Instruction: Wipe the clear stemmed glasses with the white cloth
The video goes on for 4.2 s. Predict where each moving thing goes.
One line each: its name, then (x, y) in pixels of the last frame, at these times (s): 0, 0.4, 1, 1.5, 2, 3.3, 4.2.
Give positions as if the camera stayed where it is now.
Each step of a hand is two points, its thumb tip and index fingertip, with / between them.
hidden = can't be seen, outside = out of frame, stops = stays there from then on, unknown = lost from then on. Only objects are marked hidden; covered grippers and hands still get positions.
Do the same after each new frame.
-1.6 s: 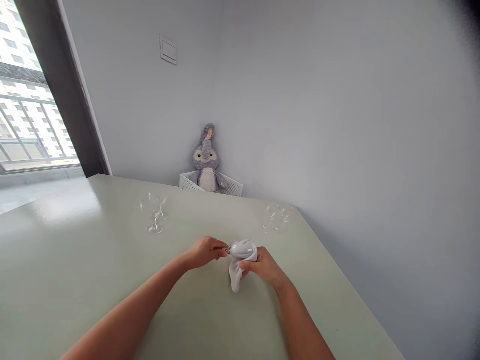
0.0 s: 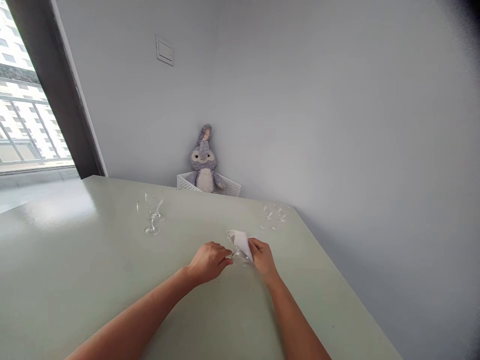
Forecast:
white cloth: (241, 244) (246, 245) (235, 243) (235, 257) (227, 262) (213, 284) (199, 292)
clear stemmed glass: (237, 257) (241, 246) (232, 241) (234, 241) (222, 245) (190, 216) (285, 229)
left hand: (232, 260)/(230, 263) (231, 255)/(233, 250) (227, 247)/(227, 244) (230, 244)/(229, 241) (230, 245)/(224, 232) (205, 219)/(184, 209) (192, 237)/(185, 227)
right hand: (246, 241)/(242, 246) (256, 236)/(249, 235) (238, 245)/(232, 243) (240, 245)/(233, 247) (228, 255)/(227, 257) (214, 278)/(214, 265) (278, 238)/(276, 243)

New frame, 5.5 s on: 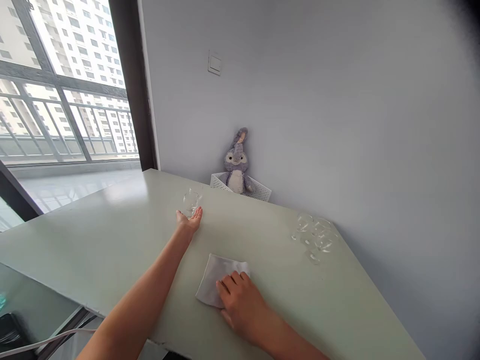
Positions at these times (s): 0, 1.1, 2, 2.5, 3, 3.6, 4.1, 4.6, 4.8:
white cloth: (221, 279) (261, 231) (255, 229) (259, 231) (265, 223) (277, 216) (279, 228) (268, 211) (272, 214)
clear stemmed glass: (188, 209) (244, 202) (257, 202) (259, 203) (262, 203) (274, 201) (273, 220) (262, 216) (269, 221)
left hand: (180, 211)/(186, 211) (239, 197)/(242, 198) (257, 212)/(260, 194) (261, 215)/(266, 197) (259, 209)/(264, 197) (250, 205)/(254, 195) (257, 225)/(262, 219) (248, 221)/(244, 226) (258, 230)/(251, 232)
right hand: (224, 306)/(217, 288) (271, 215)/(262, 219) (264, 219)/(256, 222) (276, 217)/(261, 228) (270, 221)/(258, 230) (269, 224)/(266, 221) (277, 236)/(273, 239) (266, 234)/(262, 217) (277, 219)/(269, 213)

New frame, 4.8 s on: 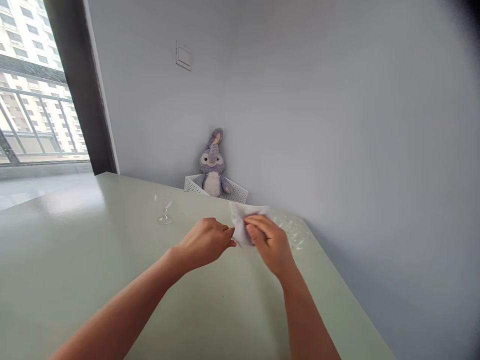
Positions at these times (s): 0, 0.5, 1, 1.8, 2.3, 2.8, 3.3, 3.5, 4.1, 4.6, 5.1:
white cloth: (246, 222) (232, 236) (200, 269) (200, 269) (200, 269) (200, 259) (220, 238) (231, 240) (229, 253) (235, 259) (242, 250)
clear stemmed glass: (243, 231) (239, 212) (253, 230) (278, 233) (275, 237) stops
clear stemmed glass: (163, 208) (163, 208) (163, 208) (163, 208) (163, 208) (161, 207) (185, 211) (208, 220) (226, 248) (235, 251) (238, 247)
left hand: (232, 240)/(225, 243) (226, 220)/(225, 209) (238, 243)/(241, 224) (210, 217)/(208, 208) (167, 217)/(150, 213) (172, 210)/(152, 203) (188, 217)/(181, 205) (204, 228)/(202, 213) (219, 247)/(228, 235) (226, 252)/(233, 237) (226, 250)/(235, 239)
right hand: (252, 227)/(244, 220) (235, 232)/(227, 237) (244, 243)/(241, 237) (271, 238)/(271, 239) (265, 261)/(264, 255) (186, 282)/(194, 275) (234, 230)/(233, 238) (239, 228)/(235, 233) (224, 259)/(223, 255) (240, 256)/(234, 254) (249, 246)/(242, 247)

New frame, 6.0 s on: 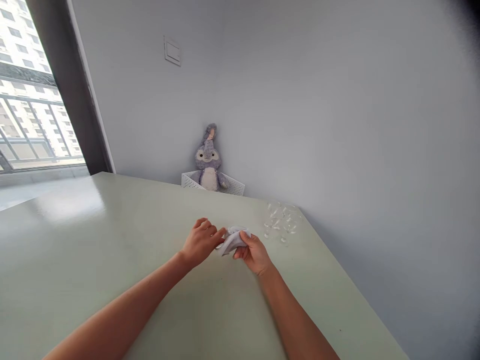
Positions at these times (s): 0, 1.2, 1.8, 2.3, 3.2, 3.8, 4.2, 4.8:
white cloth: (234, 241) (235, 248) (234, 233) (236, 231) (231, 237) (231, 251) (224, 252) (219, 258)
clear stemmed glass: (231, 235) (225, 240) (230, 240) (232, 229) (209, 233) (217, 230) (201, 216) (229, 246)
left hand: (223, 238)/(226, 230) (216, 242)/(216, 243) (223, 246)/(221, 243) (223, 238)/(228, 225) (214, 222)/(211, 221) (222, 226)/(214, 217) (213, 221)/(200, 209) (235, 263)/(225, 228)
right hand: (242, 231)/(233, 236) (239, 244)/(234, 249) (234, 236)/(229, 233) (247, 230)/(233, 227) (228, 243)/(226, 244) (228, 242)/(229, 237) (222, 242)/(222, 242) (228, 239)/(226, 238)

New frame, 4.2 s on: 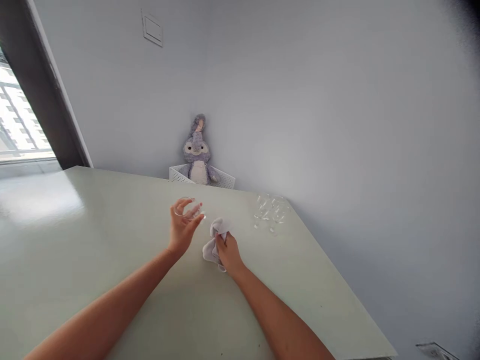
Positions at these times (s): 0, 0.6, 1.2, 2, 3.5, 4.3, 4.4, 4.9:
white cloth: (215, 245) (210, 251) (210, 251) (210, 251) (221, 250) (140, 198) (111, 201) (130, 219)
clear stemmed glass: (189, 211) (218, 239) (266, 226) stops
left hand: (203, 216)/(188, 203) (225, 255)/(215, 221) (213, 234)/(215, 215) (204, 223)/(202, 211) (238, 262)/(235, 241) (158, 200)/(153, 193) (143, 198)/(135, 193) (159, 219)/(151, 213)
right hand: (212, 236)/(212, 236) (219, 233)/(217, 231) (266, 234)/(265, 236) (231, 260)/(225, 247) (242, 265)/(238, 268) (240, 269)/(235, 275) (240, 270)/(235, 275) (235, 276)/(230, 275)

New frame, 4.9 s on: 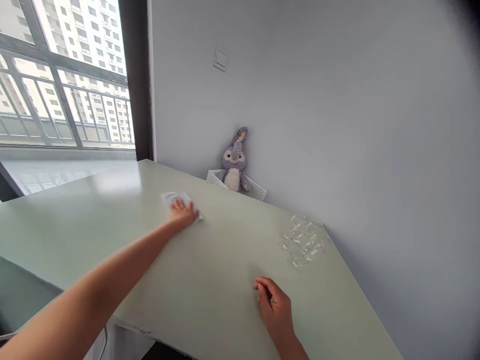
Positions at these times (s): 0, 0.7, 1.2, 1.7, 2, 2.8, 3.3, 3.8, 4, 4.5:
white cloth: (179, 207) (196, 258) (242, 260) (260, 222) (248, 254) (358, 357) (340, 336) (260, 256) (238, 251) (249, 266)
clear stemmed glass: (301, 253) (301, 253) (301, 253) (301, 253) (301, 253) (301, 253) (302, 254) (248, 233) (236, 223) (243, 231)
left hand: (199, 213)/(193, 206) (204, 270)/(209, 253) (213, 248)/(222, 248) (216, 251)/(224, 252) (216, 251)/(222, 252) (298, 242)/(295, 251) (292, 239)/(298, 251) (249, 221)/(249, 224) (242, 222)/(242, 220) (244, 234)/(248, 225)
right hand: (261, 287)/(255, 285) (247, 282)/(241, 269) (235, 249)/(235, 242) (255, 213)/(263, 213) (240, 250)/(244, 235) (343, 333)/(354, 326) (339, 327)/(331, 321) (281, 258)/(272, 244) (244, 241)/(240, 229) (252, 241)/(245, 239)

